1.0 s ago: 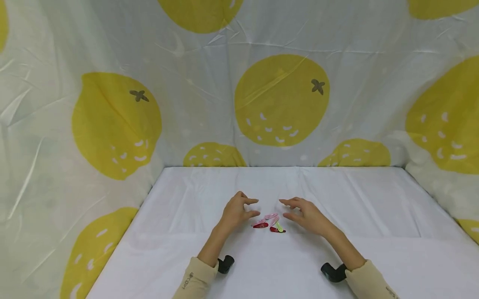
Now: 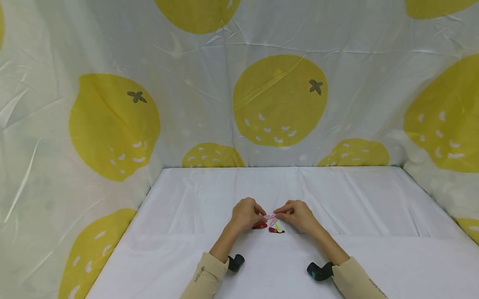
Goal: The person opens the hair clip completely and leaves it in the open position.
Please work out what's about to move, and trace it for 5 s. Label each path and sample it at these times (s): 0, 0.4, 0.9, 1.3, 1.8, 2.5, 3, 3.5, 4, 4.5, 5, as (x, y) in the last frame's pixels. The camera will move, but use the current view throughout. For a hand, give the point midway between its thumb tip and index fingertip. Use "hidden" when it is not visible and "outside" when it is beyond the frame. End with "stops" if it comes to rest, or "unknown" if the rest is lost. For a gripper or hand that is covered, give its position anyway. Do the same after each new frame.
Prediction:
pink hair clip: (270, 217) (269, 215) (269, 207) (267, 204) (267, 204) (268, 205) (268, 190) stops
left hand: (261, 218) (260, 216) (259, 209) (257, 207) (257, 207) (257, 208) (259, 191) (258, 186) (259, 187) (257, 193) (249, 224)
right hand: (271, 215) (270, 215) (270, 207) (268, 207) (267, 206) (268, 208) (270, 192) (270, 186) (269, 187) (270, 191) (262, 219)

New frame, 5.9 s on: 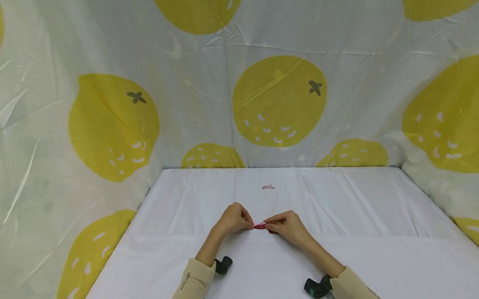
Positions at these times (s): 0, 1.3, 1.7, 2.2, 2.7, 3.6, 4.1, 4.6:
pink hair clip: (260, 223) (263, 215) (262, 221) (267, 218) (270, 207) stops
left hand: (248, 228) (257, 211) (257, 218) (260, 225) (261, 209) stops
right hand: (260, 226) (261, 222) (259, 220) (267, 212) (271, 209) (266, 212) (267, 211) (268, 208)

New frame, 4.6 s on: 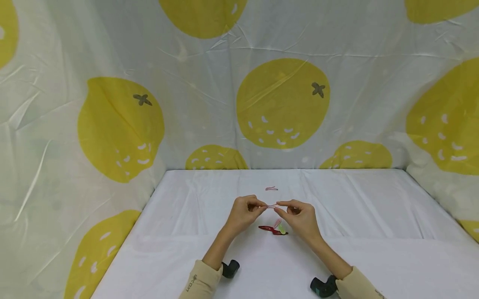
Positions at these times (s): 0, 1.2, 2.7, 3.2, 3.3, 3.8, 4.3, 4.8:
pink hair clip: (272, 206) (271, 208) (273, 192) stops
left hand: (262, 210) (260, 208) (263, 192) (263, 192) (262, 192) (262, 214) (268, 225) (268, 222)
right hand: (272, 209) (272, 211) (274, 194) (274, 195) (274, 194) (276, 212) (274, 224) (277, 222)

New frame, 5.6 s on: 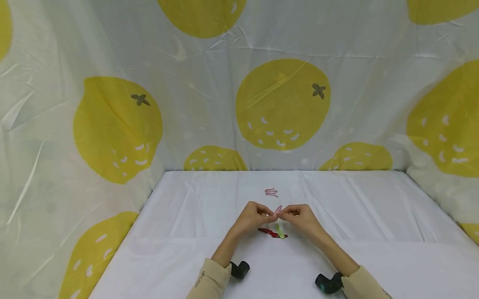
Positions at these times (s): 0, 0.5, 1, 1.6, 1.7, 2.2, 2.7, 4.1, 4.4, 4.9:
pink hair clip: (278, 211) (278, 211) (276, 211) (275, 211) (275, 210) (275, 208) (274, 209) (272, 197) stops
left hand: (272, 220) (271, 216) (269, 212) (266, 212) (267, 212) (266, 210) (265, 211) (262, 197) (260, 199) (261, 220)
right hand: (273, 216) (278, 211) (277, 211) (275, 214) (274, 214) (274, 210) (274, 213) (273, 200) (274, 201) (277, 227)

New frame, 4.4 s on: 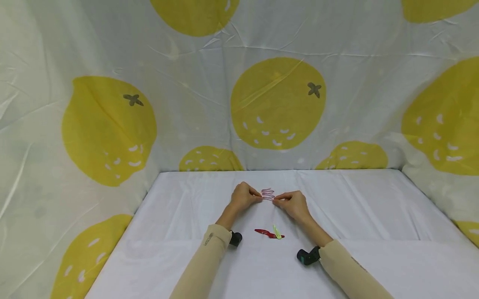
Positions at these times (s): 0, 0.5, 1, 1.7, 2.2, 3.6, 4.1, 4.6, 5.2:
light green hair clip: (277, 233) (277, 233) (272, 231) (271, 222) (272, 218) (269, 213) (271, 213) (271, 218) (270, 226)
left hand: (256, 199) (257, 221) (264, 230) (262, 222) (262, 215) (261, 214) (263, 217) (264, 219) (267, 219)
right hand: (270, 201) (273, 228) (272, 234) (272, 224) (271, 220) (268, 217) (270, 218) (269, 219) (268, 223)

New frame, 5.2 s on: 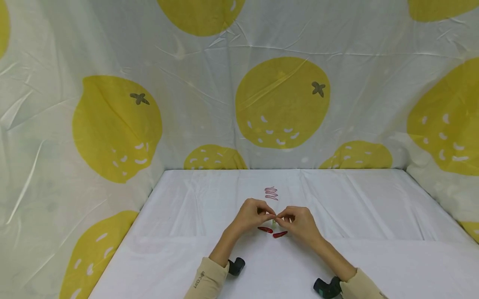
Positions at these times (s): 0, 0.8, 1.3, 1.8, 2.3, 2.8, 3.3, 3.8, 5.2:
light green hair clip: (274, 223) (272, 210) (271, 210) (271, 202) stops
red hair clip: (265, 229) (265, 229) (265, 229) (265, 229) (265, 229) (265, 229) (267, 230) (267, 229) (269, 217)
left hand: (270, 217) (262, 209) (259, 211) (260, 202) (261, 201) (257, 216) (257, 230) (255, 230) (262, 218)
right hand: (271, 221) (273, 217) (272, 214) (273, 205) (274, 204) (279, 215) (267, 233) (269, 230) (267, 225)

